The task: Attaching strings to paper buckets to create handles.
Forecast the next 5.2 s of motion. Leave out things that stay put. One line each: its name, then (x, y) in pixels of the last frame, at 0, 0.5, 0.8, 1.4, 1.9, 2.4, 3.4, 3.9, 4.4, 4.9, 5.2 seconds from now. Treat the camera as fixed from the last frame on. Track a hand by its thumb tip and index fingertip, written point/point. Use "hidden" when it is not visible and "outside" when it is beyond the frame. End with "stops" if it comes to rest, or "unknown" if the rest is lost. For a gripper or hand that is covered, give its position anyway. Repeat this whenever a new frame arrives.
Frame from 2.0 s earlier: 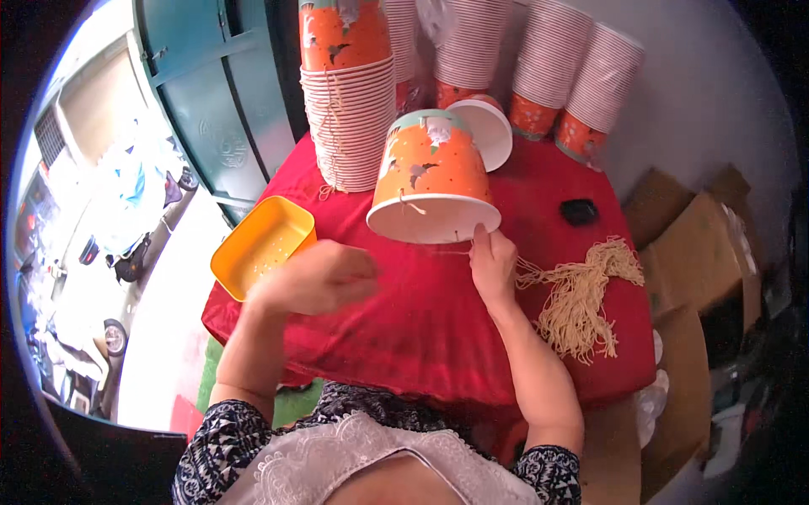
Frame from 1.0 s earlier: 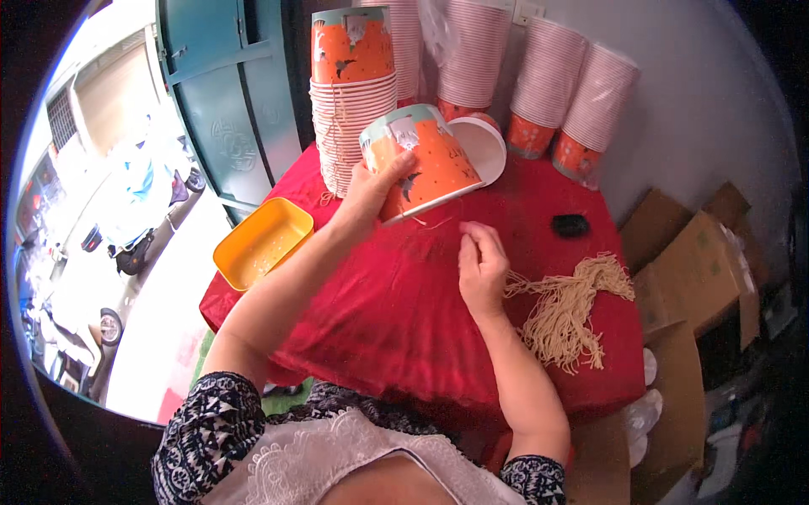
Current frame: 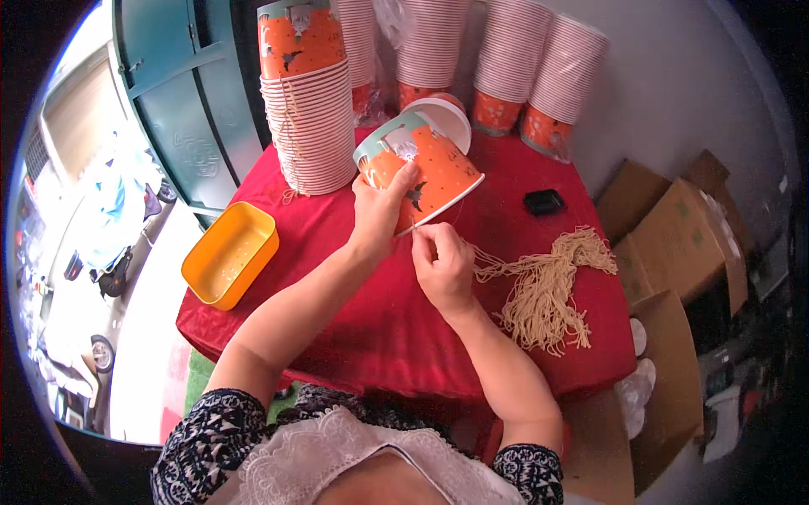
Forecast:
orange printed paper bucket: (418, 170) (414, 167) (414, 167) (329, 115) (183, 60) (238, 4) (303, 1) (308, 14) (311, 23) stops
left hand: (409, 167)/(390, 164) (405, 163)/(390, 162) (405, 163)/(389, 163) (295, 117)/(306, 116) (189, 53)/(145, 80) outside/(192, 30) outside (314, 12)/(266, 7) (315, 22)/(271, 12) stops
right hand: (418, 230)/(424, 231) (418, 231)/(420, 239) (418, 231)/(419, 238) (421, 244)/(414, 219) (424, 242)/(412, 236) (424, 245)/(415, 240) (413, 253)/(407, 254) (413, 254)/(407, 257) unknown

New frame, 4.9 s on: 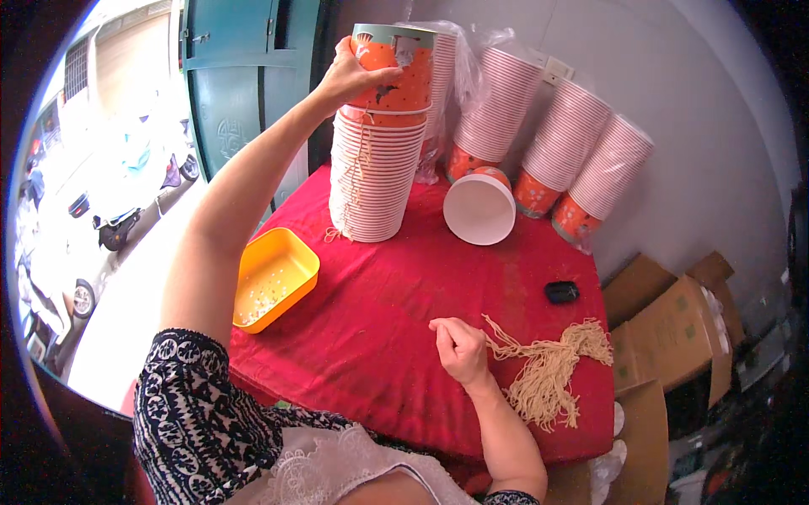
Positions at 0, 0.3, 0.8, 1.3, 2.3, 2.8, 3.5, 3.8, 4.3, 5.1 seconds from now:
orange printed paper bucket: (392, 68) (392, 69) (389, 75) (386, 79) (387, 111) stops
orange printed paper bucket: (480, 207) (480, 207) (480, 207) (480, 207) (481, 208) (476, 213) (463, 216) (459, 222) (465, 253) (415, 274)
left hand: (399, 73)/(354, 39) (400, 75)/(355, 41) (396, 82)/(351, 47) (392, 87)/(354, 52) (472, 179)/(477, 172) (469, 186)/(478, 179) (448, 190)/(465, 181) (445, 187)/(448, 179) (449, 207)/(443, 201) (413, 311)/(426, 233)
right hand: (441, 325)/(437, 323) (441, 325)/(437, 323) (441, 324)/(436, 323) (437, 326)/(433, 327) (426, 329)/(427, 328) (424, 331)/(424, 330) (424, 329)/(427, 333) (428, 325)/(426, 324) (451, 314)/(467, 292) (433, 325)/(435, 311)

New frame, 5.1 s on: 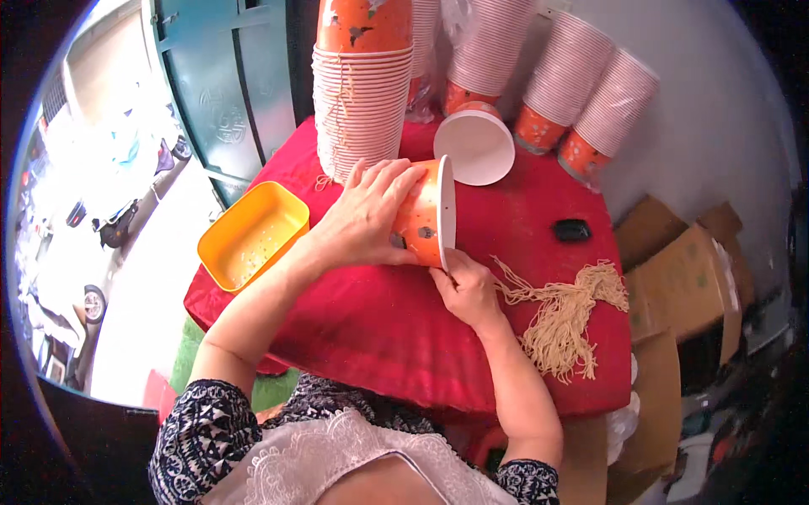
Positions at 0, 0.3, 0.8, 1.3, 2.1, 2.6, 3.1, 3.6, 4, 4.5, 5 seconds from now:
orange printed paper bucket: (411, 212) (407, 217) (411, 229) (402, 234) (368, 244) stops
bundle of beige strings: (566, 316) (566, 316) (566, 316) (566, 316) (564, 315) (576, 301) stops
single beige string: hidden hidden hidden hidden hidden hidden hidden hidden (522, 327) (525, 332) (508, 347)
left hand: (412, 253)/(419, 165) (414, 262)/(426, 176) (413, 277)/(440, 200) (403, 281)/(404, 238) (368, 269)/(377, 248) (397, 333)/(414, 327) (453, 363)/(454, 358) (448, 364)/(445, 360) (429, 343)/(441, 331) (449, 349)/(449, 352) (397, 360)/(400, 357)
right hand: (436, 267)/(437, 252) (450, 272)/(449, 258) (444, 269)/(439, 260) (426, 278)/(431, 269) (586, 277)/(597, 299) (604, 248)/(613, 235) (567, 285)/(568, 285) (555, 294)/(557, 294) (469, 344)/(475, 345) (472, 336)/(480, 339) (455, 361)/(457, 358)

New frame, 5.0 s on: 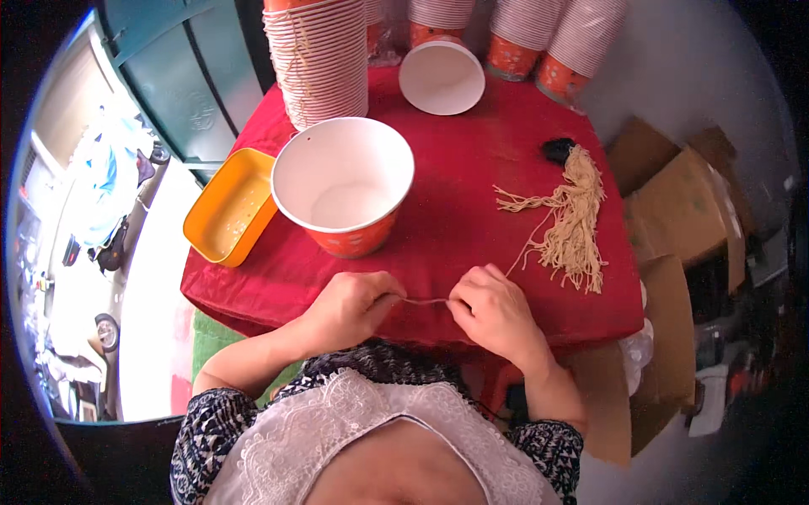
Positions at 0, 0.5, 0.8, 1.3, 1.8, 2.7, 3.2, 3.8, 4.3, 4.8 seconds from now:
orange printed paper bucket: (344, 186) (344, 186) (344, 186) (344, 186) (344, 186) (344, 181) (337, 166) (366, 145) (367, 151) (372, 151)
single beige string: (509, 273) (487, 299) (482, 278) (486, 264) (486, 262) (479, 265) (498, 259) (455, 254) (511, 258) (514, 258)
left hand: (396, 300)/(398, 297) (390, 304)/(384, 296) (390, 281)/(377, 282) (350, 182)/(345, 189) (373, 205)/(385, 208) (379, 214)/(381, 212) (384, 215)/(376, 215) (391, 189)/(385, 190) (397, 186)/(395, 192) (406, 180)/(405, 191)
right hand: (456, 295)/(458, 291) (402, 294)/(404, 292) (401, 285)/(406, 289) (407, 239)/(411, 255) (403, 230)/(404, 246) (395, 222)/(392, 234) (396, 216)/(396, 241) (403, 183)/(407, 200) (413, 190)/(422, 199) (416, 196)/(423, 203)

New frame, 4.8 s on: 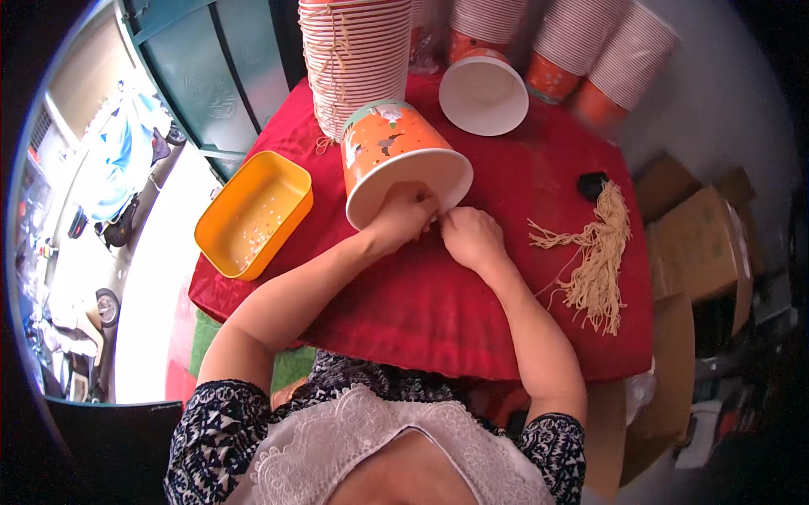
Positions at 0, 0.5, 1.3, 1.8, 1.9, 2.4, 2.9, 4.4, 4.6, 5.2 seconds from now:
single beige string: (537, 293) (525, 260) (498, 245) (495, 239) (500, 241) (515, 250) (530, 259) (518, 248) stops
left hand: (436, 202)/(434, 213) (438, 212)/(436, 219) (423, 204)/(423, 205) (423, 202)/(424, 202) (425, 203)/(427, 201) (429, 210)/(433, 204) (448, 216)/(452, 204) (438, 214)/(431, 216) stops
right hand: (445, 219)/(450, 226) (460, 199)/(456, 202) (431, 201)/(434, 211) (430, 208)/(436, 213) (433, 211)/(437, 216) (439, 213)/(447, 220) (453, 212)/(452, 210) (451, 212)/(449, 202) (447, 213)/(450, 210) (444, 219)/(448, 223)

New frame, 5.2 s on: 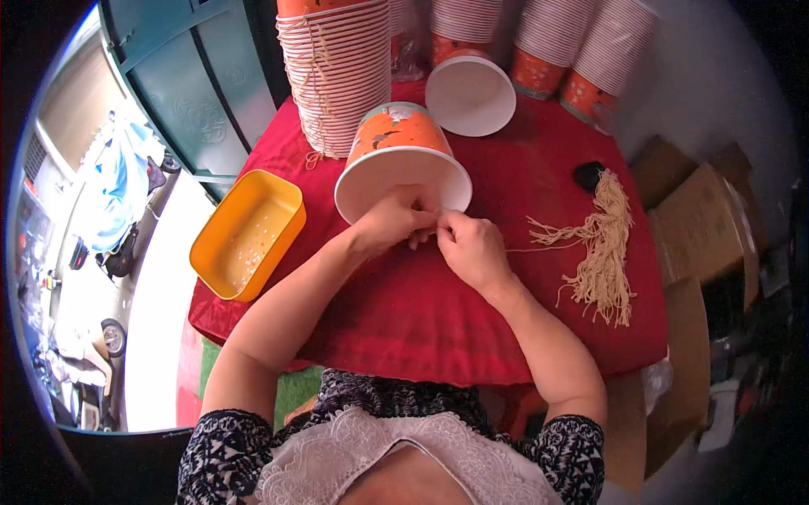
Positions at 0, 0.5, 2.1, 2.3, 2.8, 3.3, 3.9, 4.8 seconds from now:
orange printed paper bucket: (402, 168) (403, 168) (384, 166) (397, 169) (395, 169) (393, 168) (398, 168) (400, 170)
single beige string: (513, 250) (415, 256) hidden (393, 276) (387, 280) (387, 280) (395, 276) (425, 255)
left hand: (437, 218)/(430, 222) (430, 223)/(432, 222) (400, 209)/(401, 202) (433, 212)/(432, 213) (427, 213)/(426, 213) (428, 220)/(427, 218) (438, 215)/(437, 204) (432, 227)/(434, 217)
right hand: (441, 225)/(446, 228) (348, 399)/(321, 398) (340, 251)/(323, 237) (460, 190)/(456, 190) (433, 261)/(422, 262) (450, 214)/(450, 209) (451, 209)/(449, 202) (453, 218)/(443, 201)

